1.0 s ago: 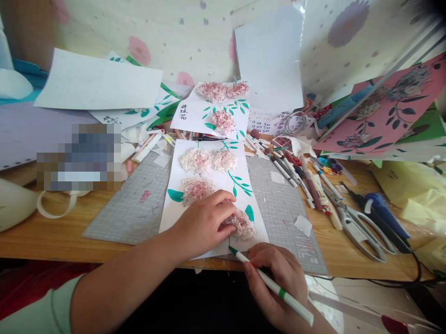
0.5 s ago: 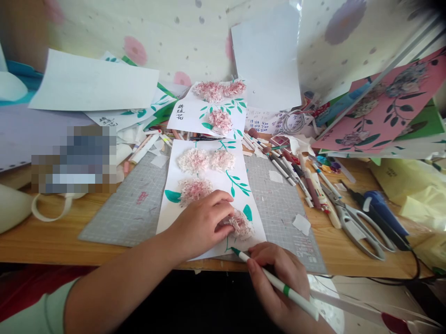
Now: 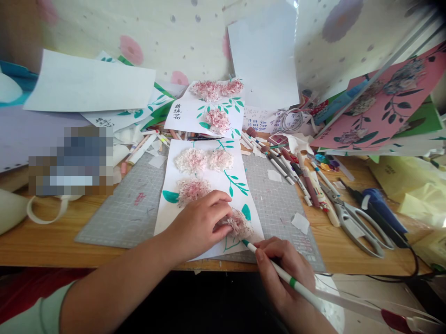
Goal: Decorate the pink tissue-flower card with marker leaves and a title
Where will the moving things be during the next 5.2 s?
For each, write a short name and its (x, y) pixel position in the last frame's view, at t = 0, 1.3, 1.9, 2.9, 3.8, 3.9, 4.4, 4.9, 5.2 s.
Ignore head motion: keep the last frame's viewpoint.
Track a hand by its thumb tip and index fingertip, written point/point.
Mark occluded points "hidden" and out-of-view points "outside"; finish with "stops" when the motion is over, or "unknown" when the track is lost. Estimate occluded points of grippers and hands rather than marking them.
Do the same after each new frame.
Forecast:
white marker with green tip and band: (283, 275) (271, 287) (278, 282) (282, 275) (279, 271) (272, 286) (274, 276) (267, 264) (265, 264)
right hand: (259, 251)/(262, 262) (251, 264)/(249, 274) (255, 259)/(256, 271) (260, 253)/(260, 264) (257, 252)/(257, 262) (252, 260)/(251, 272) (252, 255)/(253, 268) (247, 248)/(249, 259) (246, 250)/(247, 259)

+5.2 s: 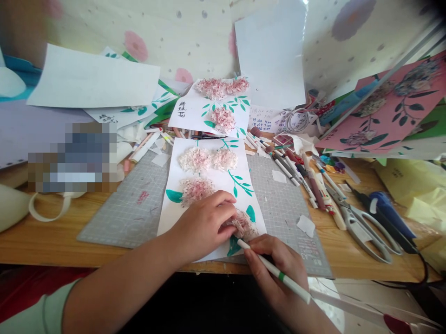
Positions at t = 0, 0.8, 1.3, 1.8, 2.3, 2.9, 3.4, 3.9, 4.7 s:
white marker with green tip and band: (272, 268) (282, 275) (279, 273) (281, 275) (284, 274) (288, 281) (289, 276) (277, 282) (281, 284)
right hand: (252, 253)/(253, 263) (257, 255)/(258, 269) (253, 253)/(257, 266) (257, 255)/(260, 268) (258, 253)/(261, 266) (264, 256)/(264, 270) (264, 253)/(264, 264) (255, 257)/(255, 270) (254, 260)/(256, 274)

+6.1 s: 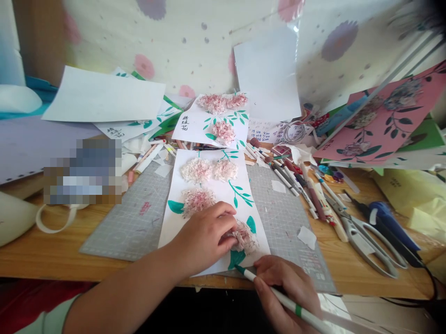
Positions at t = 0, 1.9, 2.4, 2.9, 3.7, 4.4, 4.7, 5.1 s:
white marker with green tip and band: (286, 301) hidden hidden (326, 173) (281, 173) (280, 175) (280, 176) (376, 220)
left hand: (231, 237)/(233, 235) (149, 260)/(159, 245) (156, 228)/(168, 215) (165, 205)/(169, 195) (174, 194)/(177, 192) (175, 200)/(179, 201) (177, 196)/(180, 199) (166, 256)/(168, 233)

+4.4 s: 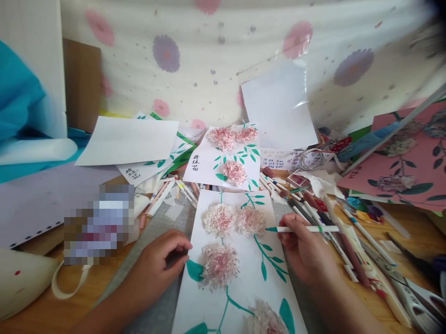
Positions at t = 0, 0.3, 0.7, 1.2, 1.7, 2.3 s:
white marker with green tip and band: (304, 229) (305, 231) outside outside (377, 330) outside
left hand: (186, 253)/(190, 253) (188, 248)/(191, 250) outside/(177, 301) outside/(184, 332) outside/(181, 322) outside/(184, 309)
right hand: (283, 214)/(285, 225) (280, 217)/(285, 227) (385, 268)/(370, 249) (343, 312)/(329, 294) (356, 307)/(345, 283) (363, 323)/(350, 288)

